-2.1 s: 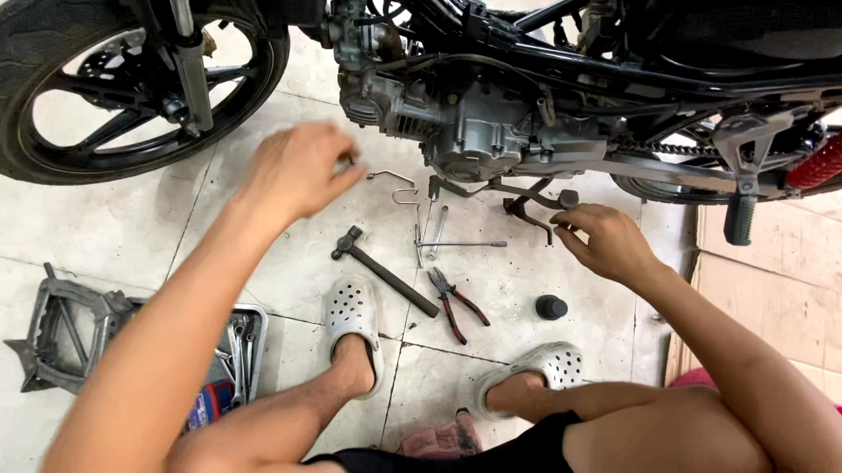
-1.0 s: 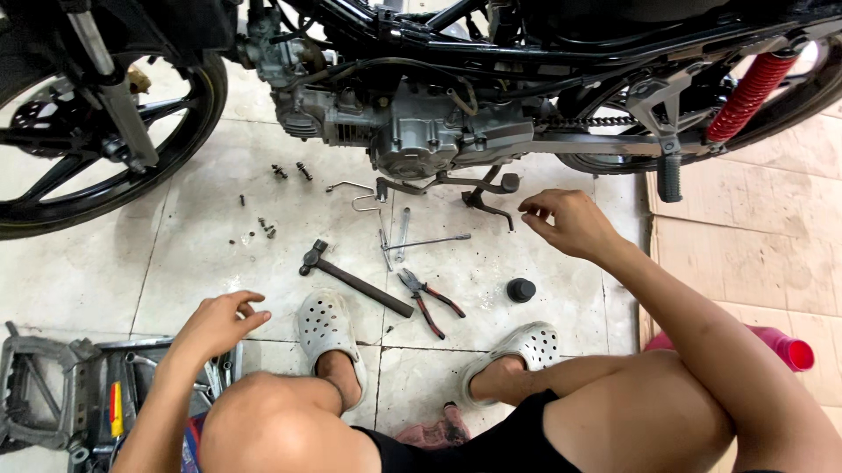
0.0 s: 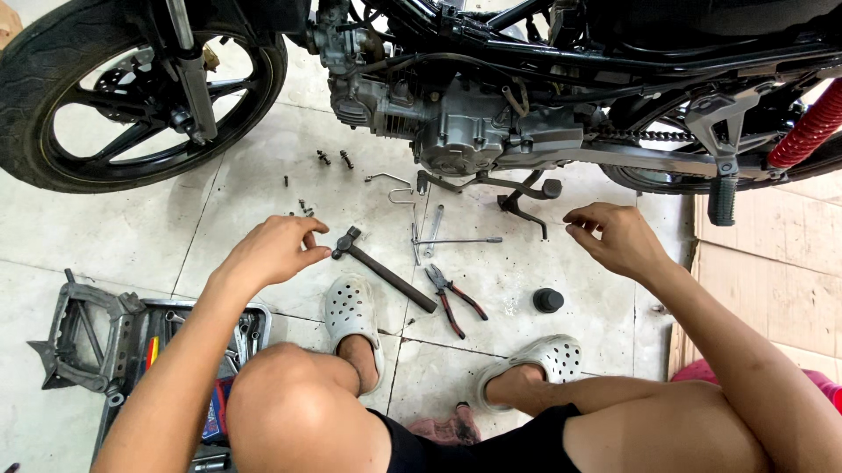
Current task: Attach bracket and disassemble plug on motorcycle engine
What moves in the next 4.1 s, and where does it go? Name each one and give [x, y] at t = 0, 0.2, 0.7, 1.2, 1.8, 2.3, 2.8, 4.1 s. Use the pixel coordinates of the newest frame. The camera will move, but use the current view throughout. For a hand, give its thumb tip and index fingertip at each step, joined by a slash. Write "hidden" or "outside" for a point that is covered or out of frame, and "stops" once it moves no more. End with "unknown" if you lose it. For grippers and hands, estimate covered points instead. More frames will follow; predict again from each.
black rubber hose: [463, 58] [463, 58] [454, 61] [486, 46] [482, 77] [480, 80] [490, 84] [498, 88]
left hand: [325, 252]/[326, 234] [356, 229]/[355, 212] [526, 132]/[512, 94] [589, 80]/[595, 69] [581, 107]/[596, 86] [600, 122]/[615, 102] [627, 109]/[638, 106] [635, 100]/[629, 111]
right hand: [572, 228]/[566, 217] [572, 227]/[566, 216] [566, 234]/[559, 222] [572, 235]/[568, 231] [621, 127]/[623, 117] [610, 109]/[615, 105] [631, 116]/[632, 111] [663, 83]/[655, 90]

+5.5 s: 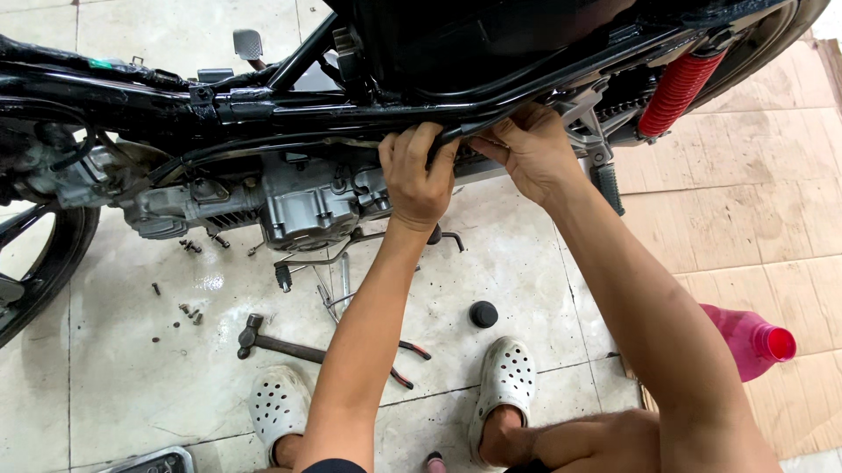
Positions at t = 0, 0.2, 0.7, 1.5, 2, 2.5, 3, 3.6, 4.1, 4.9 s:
ball-peen hammer with dark handle: [291, 349] [291, 349] [291, 349] [291, 349] [291, 349] [291, 349] [291, 349] [288, 360] [320, 323] [258, 361]
grey tray of tools: [151, 464] [151, 464] [151, 464] [151, 464] [151, 464] [151, 464] [151, 464] outside outside outside
left hand: [456, 133]/[459, 137] [454, 138]/[457, 138] [451, 141]/[455, 139] [452, 138]/[453, 148] [452, 138]/[457, 145] [354, 210]/[352, 197] outside outside outside [271, 329]/[263, 322]
right hand: [485, 104]/[481, 103] [486, 106]/[481, 104] [484, 108]/[479, 108] [476, 110]/[473, 106] [473, 114]/[475, 109] [465, 201]/[464, 205] [398, 374]/[395, 361] [374, 358]/[379, 346] [393, 332]/[397, 317] [338, 365]/[339, 348]

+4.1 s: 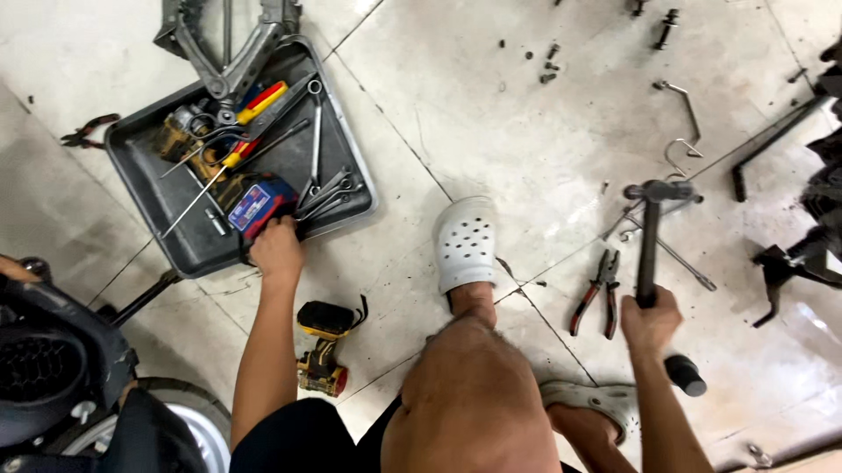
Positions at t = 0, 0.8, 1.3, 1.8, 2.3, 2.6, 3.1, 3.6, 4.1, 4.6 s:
ball-peen hammer with dark handle: [649, 247] [581, 218] [570, 237] [567, 236] [567, 235] [557, 226] [561, 224] [558, 225] [551, 224] [550, 230]
combination pliers with red-black handles: [600, 289] [600, 289] [601, 281] [604, 279] [606, 276] [634, 259] [633, 273] [635, 265] [625, 268] [625, 268]
grey metal scissor jack: [226, 33] [246, 17] stops
left hand: [298, 239]/[292, 229] [577, 171]/[579, 155] [545, 193]/[553, 179] [543, 189]/[545, 176] [535, 198]/[547, 173] [529, 188]/[538, 165] [535, 174]/[539, 154] [533, 178]/[540, 156] [533, 180]/[541, 158] [486, 189]/[489, 174]
right hand: [629, 298]/[643, 290] [574, 265]/[585, 251] [600, 263]/[607, 253] [590, 281]/[629, 274] [599, 276]/[629, 262] [621, 270]/[648, 250] [607, 298]/[627, 298] [602, 284]/[619, 279] [529, 301]/[532, 290] [491, 344]/[491, 340]

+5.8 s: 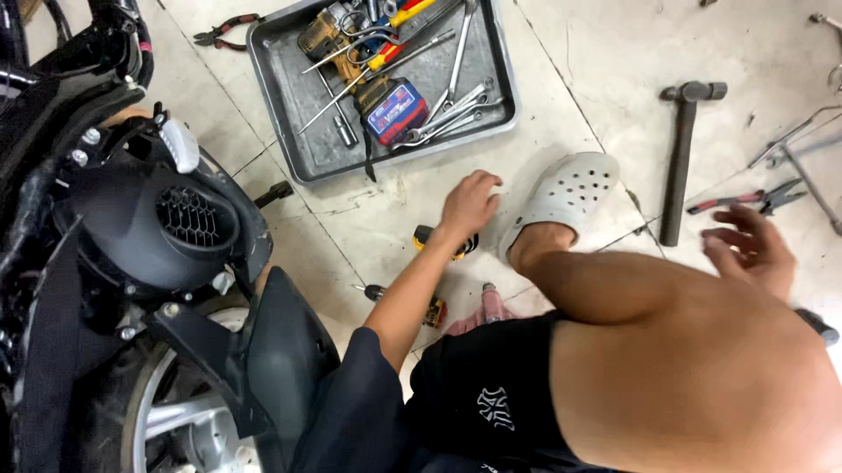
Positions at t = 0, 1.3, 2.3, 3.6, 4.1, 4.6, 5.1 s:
grey tray of tools: [382, 76] [334, 54] outside stops
left hand: [492, 199]/[500, 184] [418, 178]/[423, 172] outside [808, 15]/[796, 14] outside outside outside
right hand: [710, 237]/[727, 213] outside [807, 288]/[797, 256] outside outside outside outside

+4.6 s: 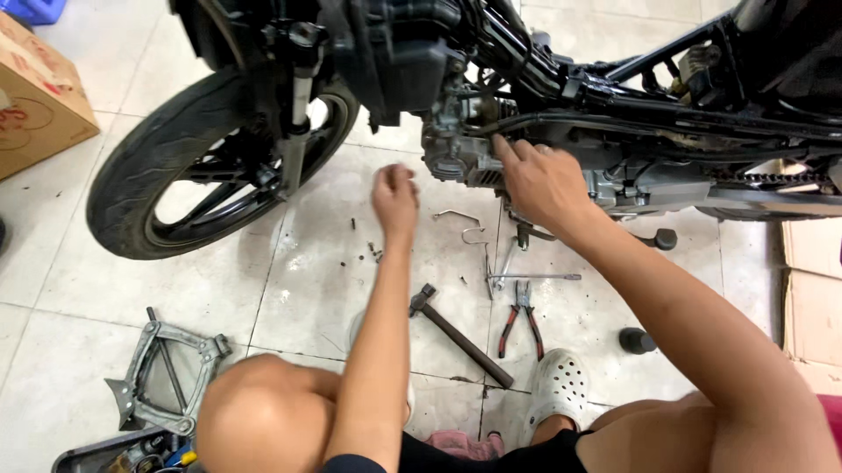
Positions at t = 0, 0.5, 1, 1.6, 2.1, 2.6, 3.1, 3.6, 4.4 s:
left hand: [398, 167]/[404, 172] [452, 168]/[460, 172] [480, 160]/[488, 164] [473, 150]/[483, 153] [478, 152]/[488, 151] [482, 159]/[477, 161] [454, 155]/[446, 153] [427, 152]/[418, 148] [427, 147]/[418, 138]
right hand: [507, 178]/[499, 155] [503, 169]/[491, 138] [500, 152]/[515, 140] [504, 132]/[514, 151] [502, 132]/[510, 159] [507, 146]/[500, 134] [485, 125]/[484, 117] [495, 125]/[494, 121] [489, 130]/[491, 125]

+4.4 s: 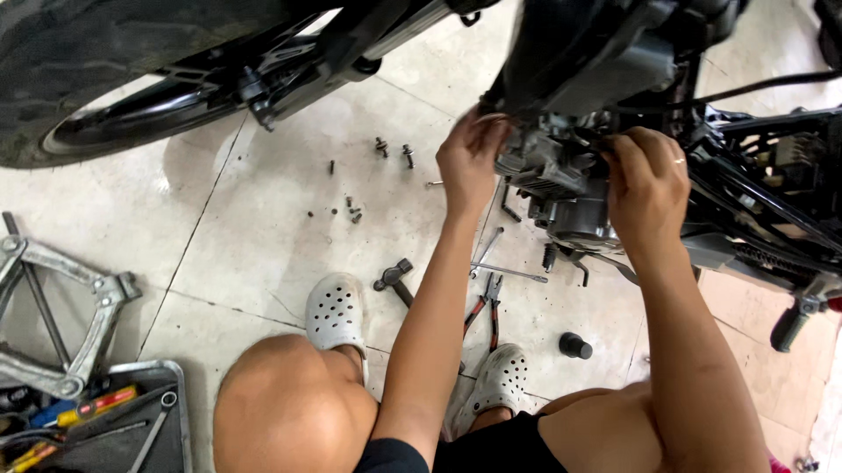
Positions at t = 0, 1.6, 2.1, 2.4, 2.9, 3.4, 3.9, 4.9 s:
combination pliers with red-black handles: [487, 306] [487, 306] [487, 306] [487, 306] [487, 306] [486, 308] [481, 277] [502, 203]
left hand: [501, 127]/[493, 110] [516, 123]/[503, 105] [514, 119]/[495, 100] [512, 112]/[496, 99] [519, 118]/[507, 104] [514, 114]/[505, 110] [509, 113]/[505, 103] [499, 110]/[498, 100]

